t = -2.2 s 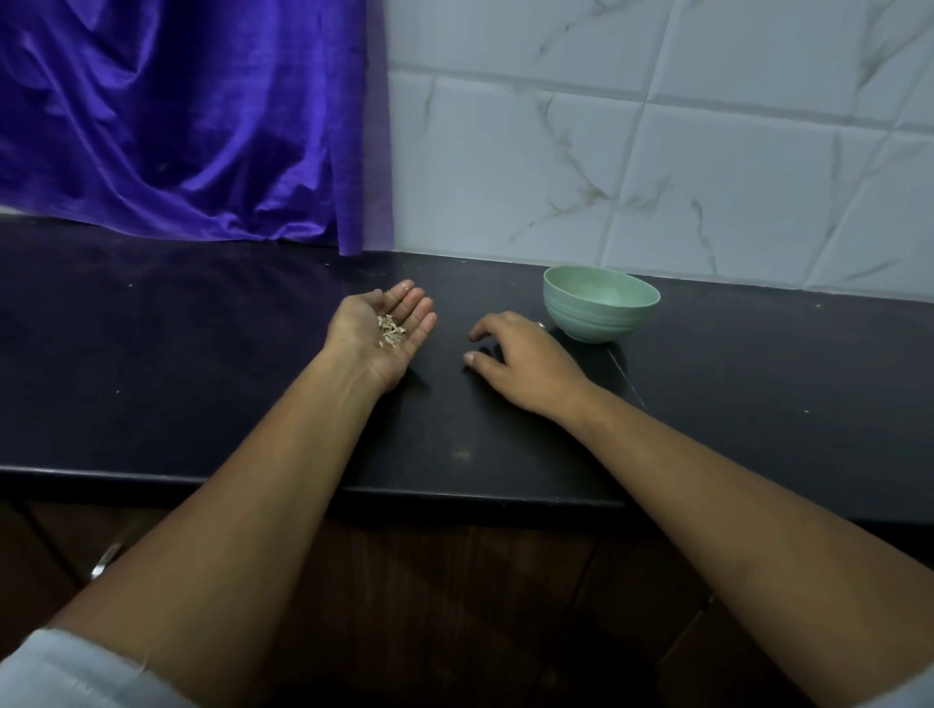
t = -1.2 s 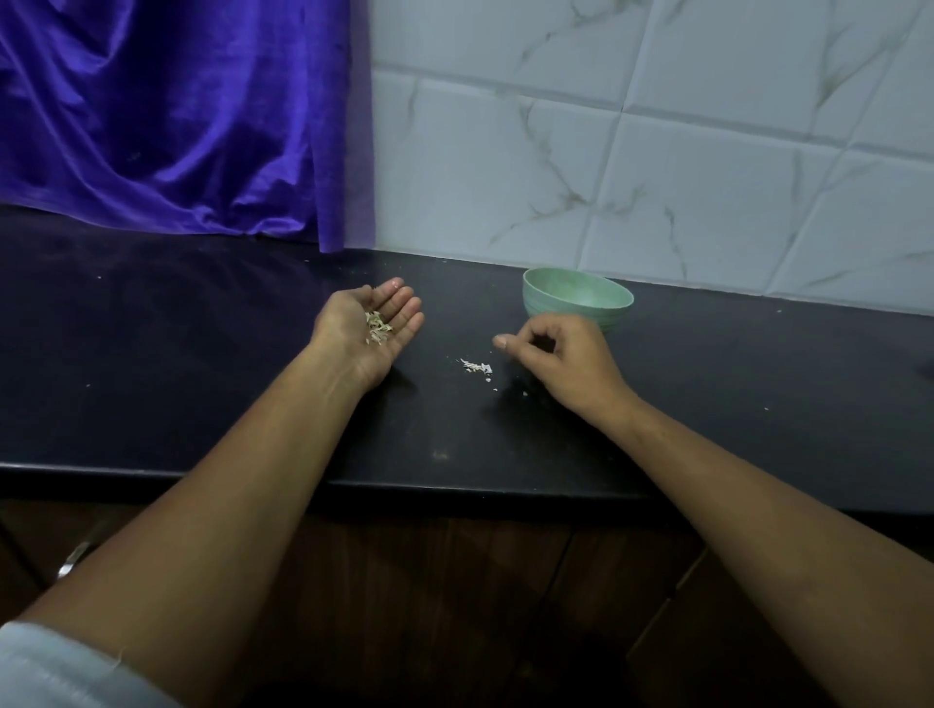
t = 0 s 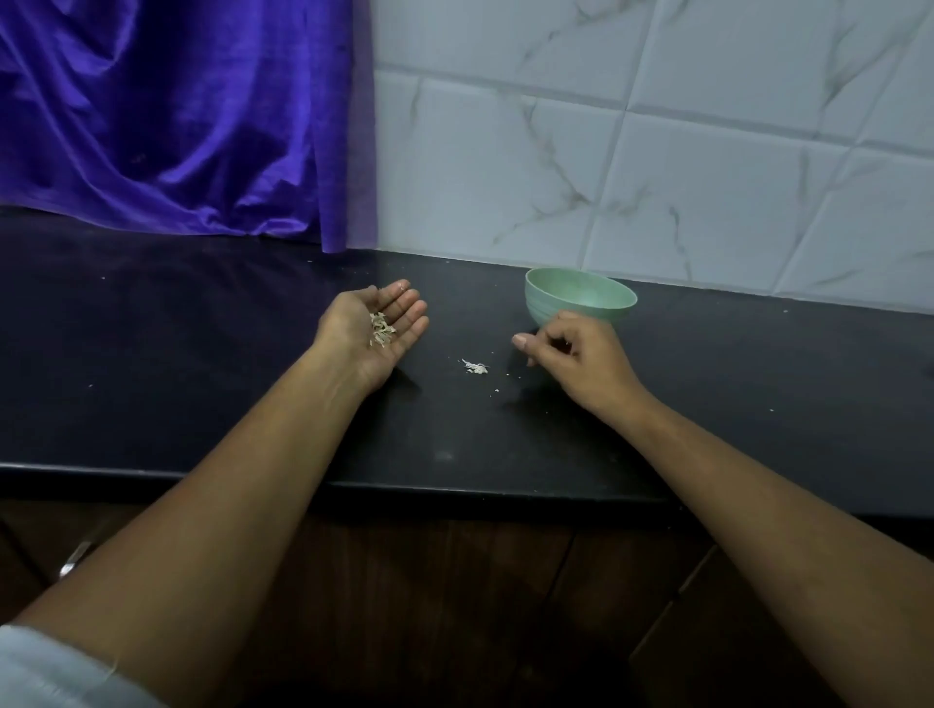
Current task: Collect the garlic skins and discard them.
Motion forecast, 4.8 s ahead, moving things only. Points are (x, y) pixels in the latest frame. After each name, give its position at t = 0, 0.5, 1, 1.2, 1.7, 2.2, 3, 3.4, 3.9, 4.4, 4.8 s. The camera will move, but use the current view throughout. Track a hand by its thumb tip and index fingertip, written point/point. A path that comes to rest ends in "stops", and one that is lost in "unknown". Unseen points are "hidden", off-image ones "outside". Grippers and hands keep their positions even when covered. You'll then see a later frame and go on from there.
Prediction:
garlic skins: (381, 330) (385, 328) (383, 331) (384, 331) (384, 331) (384, 331) (384, 332) (385, 333) (412, 343) stops
left hand: (376, 298)/(412, 291) (381, 297)/(415, 292) (379, 299)/(414, 293) (380, 299)/(415, 293) (380, 299)/(415, 293) (380, 299)/(415, 293) (379, 300)/(415, 295) (381, 300)/(416, 293) (406, 302)/(448, 316) (408, 307)/(460, 311) (404, 305)/(452, 311)
right hand: (517, 336)/(532, 363) (551, 376)/(556, 362) (489, 394)/(499, 334) (486, 383)/(501, 353) (490, 357)/(458, 348) (505, 359)/(489, 342) (477, 366)/(476, 367) (510, 369)/(486, 370) (502, 358)/(493, 363) (431, 317)/(425, 309) (429, 316)/(425, 308)

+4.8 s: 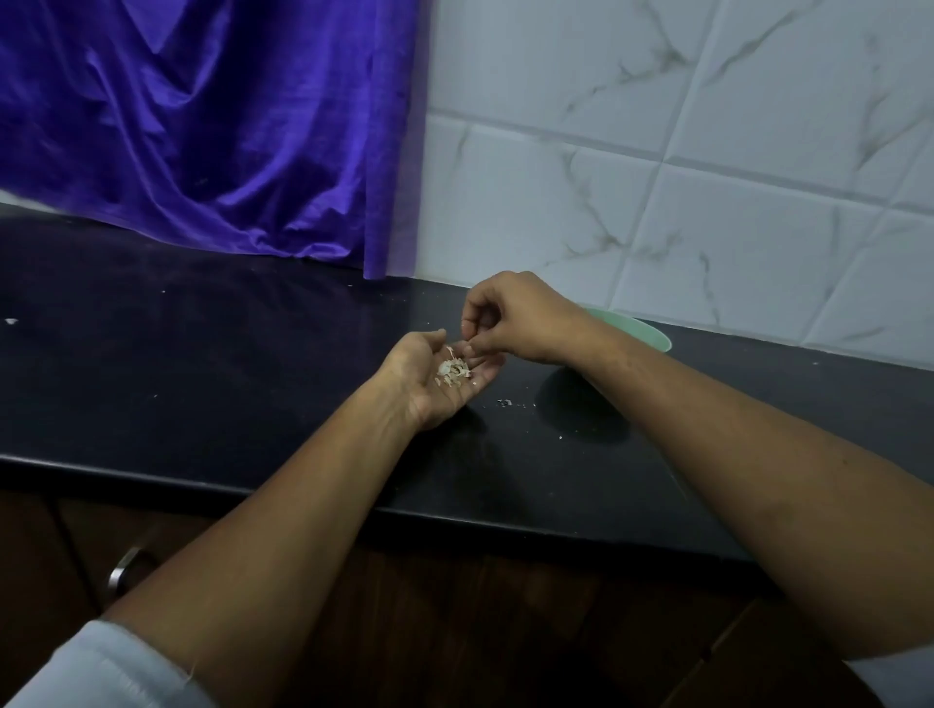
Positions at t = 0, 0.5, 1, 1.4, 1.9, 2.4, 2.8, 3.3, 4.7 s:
garlic skins: (452, 371) (436, 364) (432, 364) (434, 363) (434, 363) (449, 373) (453, 372) (452, 369) (489, 395)
left hand: (447, 336)/(492, 344) (430, 335)/(472, 336) (425, 334)/(468, 335) (427, 334)/(470, 333) (426, 335)/(469, 335) (439, 338)/(479, 353) (441, 336)/(489, 351) (441, 333)/(491, 343) (477, 358)/(523, 366)
right hand: (472, 349)/(470, 341) (550, 418)/(541, 386) (525, 384)/(544, 399) (524, 424)/(530, 403) (502, 426)/(499, 389) (534, 367)/(515, 371) (467, 341)/(469, 342) (470, 336)/(454, 338) (617, 482)/(587, 462)

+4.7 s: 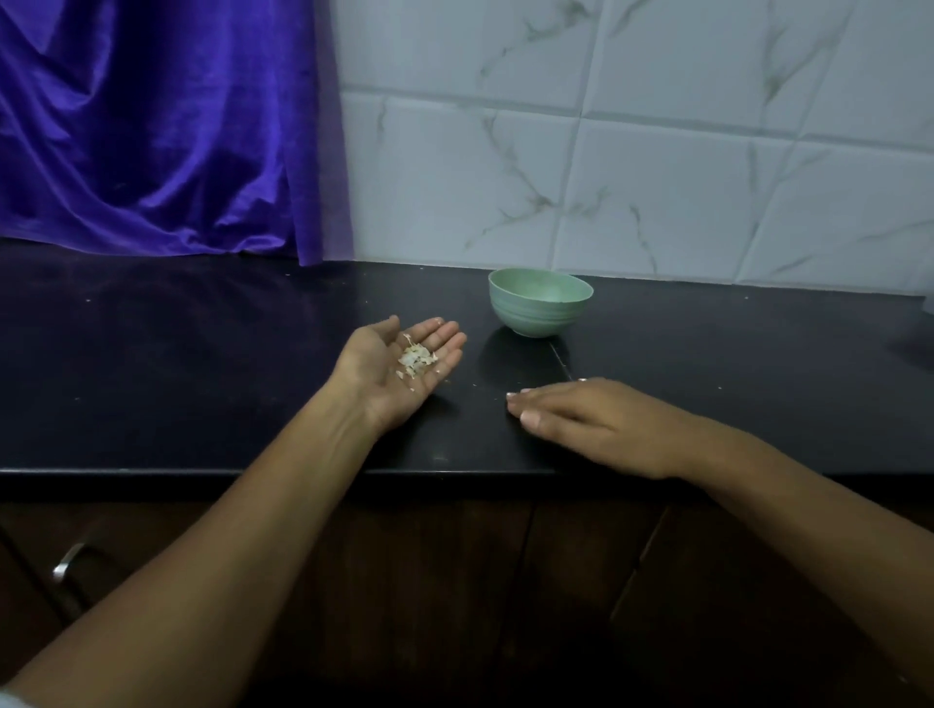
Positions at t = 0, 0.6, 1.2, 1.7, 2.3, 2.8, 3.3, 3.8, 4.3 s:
garlic skins: (416, 359) (849, 621) outside hidden hidden hidden hidden hidden hidden
left hand: (400, 325)/(446, 328) (831, 567)/(901, 603) outside outside outside outside (861, 591)/(882, 592) (568, 316)/(578, 315) (482, 266)/(483, 268)
right hand: (521, 418)/(508, 408) outside/(918, 613) outside outside outside outside (906, 608)/(864, 609) (596, 325)/(579, 337) (576, 273)/(599, 278)

